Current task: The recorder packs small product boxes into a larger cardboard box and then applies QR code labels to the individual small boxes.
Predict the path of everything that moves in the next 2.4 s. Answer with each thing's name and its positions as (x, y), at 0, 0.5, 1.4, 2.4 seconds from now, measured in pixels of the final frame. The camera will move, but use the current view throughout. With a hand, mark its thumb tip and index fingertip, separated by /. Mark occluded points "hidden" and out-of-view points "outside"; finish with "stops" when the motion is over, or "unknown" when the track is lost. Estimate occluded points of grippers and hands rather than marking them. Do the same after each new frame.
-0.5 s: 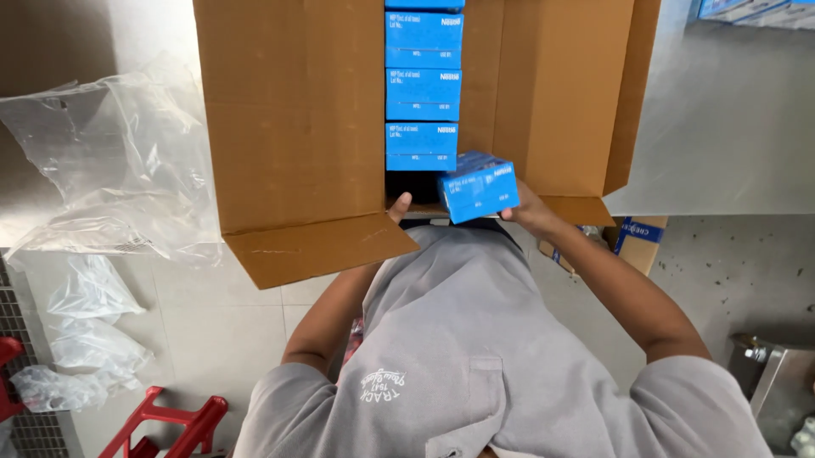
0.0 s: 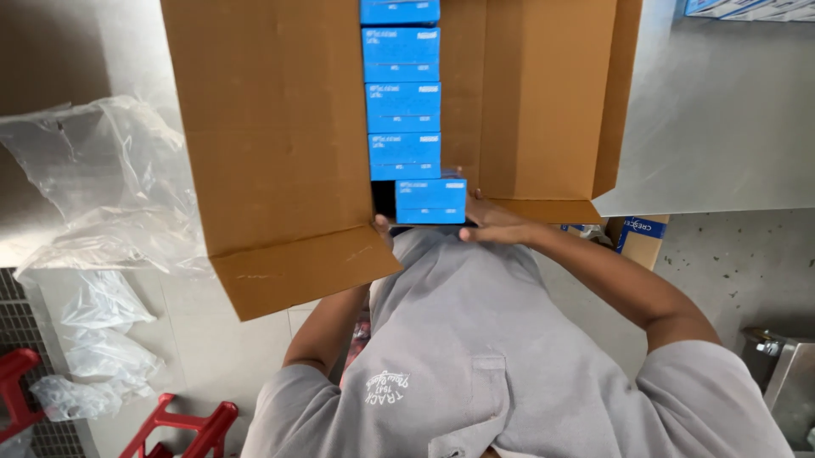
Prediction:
small blue product box: (430, 201) (399, 188) stops
small blue product box: (700, 8) outside outside outside
left hand: (381, 213)/(361, 189) (344, 221)/(342, 196) (349, 208)/(339, 177) (368, 195)/(372, 201)
right hand: (468, 236)/(449, 190) (424, 216)/(405, 194) outside (459, 15)/outside

